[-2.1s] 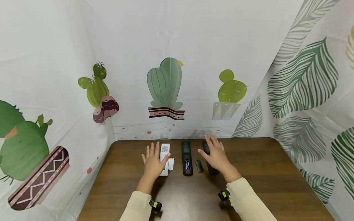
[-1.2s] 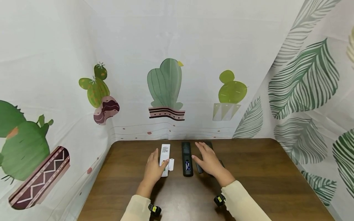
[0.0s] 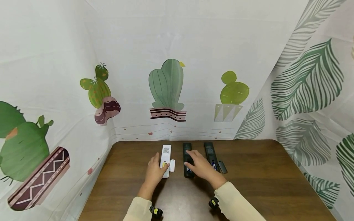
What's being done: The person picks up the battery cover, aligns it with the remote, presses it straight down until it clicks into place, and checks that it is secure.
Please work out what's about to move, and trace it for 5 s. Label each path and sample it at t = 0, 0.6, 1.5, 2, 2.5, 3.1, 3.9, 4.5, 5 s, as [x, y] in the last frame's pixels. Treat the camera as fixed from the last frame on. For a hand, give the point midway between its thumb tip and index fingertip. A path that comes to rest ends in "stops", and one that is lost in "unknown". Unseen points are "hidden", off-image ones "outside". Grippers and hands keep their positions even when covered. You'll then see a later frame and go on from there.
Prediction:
left hand: [164, 160] [165, 163] [166, 166] stops
right hand: [187, 158] [182, 161] [176, 162] [175, 164] stops

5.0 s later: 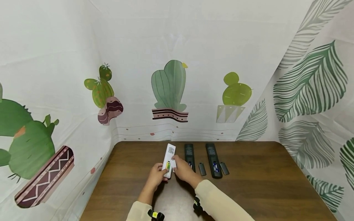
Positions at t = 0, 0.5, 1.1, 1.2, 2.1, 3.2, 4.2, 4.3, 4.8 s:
white remote control: [169, 160] [169, 159] [170, 159] [171, 159] [177, 159] [182, 159] stops
white battery cover: [174, 165] [177, 164] [180, 164] [181, 163] [184, 163] [181, 168] stops
left hand: [168, 168] [168, 167] [170, 167] [171, 167] [176, 169] [180, 170] [180, 170] stops
right hand: [174, 164] [177, 162] [181, 161] [181, 161] [184, 160] [183, 163] stops

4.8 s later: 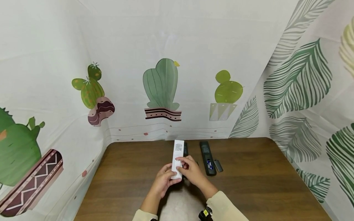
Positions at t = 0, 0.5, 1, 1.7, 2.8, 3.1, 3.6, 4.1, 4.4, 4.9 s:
right hand: [178, 164] [178, 164] [184, 157] stops

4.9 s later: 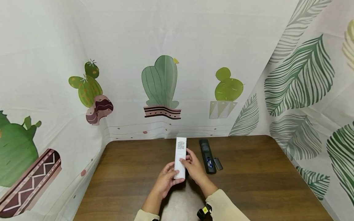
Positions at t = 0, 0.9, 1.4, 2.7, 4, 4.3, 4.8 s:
white remote control: [180, 158] [177, 156] [175, 155] [167, 156] [164, 157] stops
white battery cover: [180, 169] [177, 167] [174, 165] [167, 165] [164, 167] stops
left hand: [179, 168] [176, 165] [172, 164] [165, 164] [162, 164] stops
right hand: [184, 154] [183, 156] [179, 159] [172, 166] [168, 168] stops

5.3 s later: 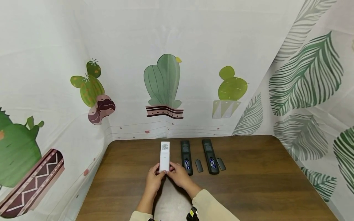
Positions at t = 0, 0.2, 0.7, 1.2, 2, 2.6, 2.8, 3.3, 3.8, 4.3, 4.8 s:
right hand: [169, 168] [169, 168] [169, 169] [169, 168] [170, 170] [171, 169] [171, 168] [170, 168] [172, 164] [178, 161] [184, 160]

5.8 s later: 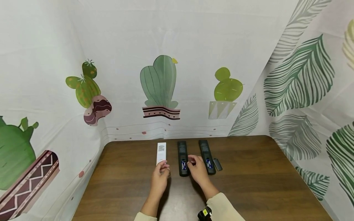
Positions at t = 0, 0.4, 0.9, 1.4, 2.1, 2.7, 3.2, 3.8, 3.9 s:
left hand: [169, 167] [171, 166] [173, 166] [176, 168] [178, 169] [179, 169] stops

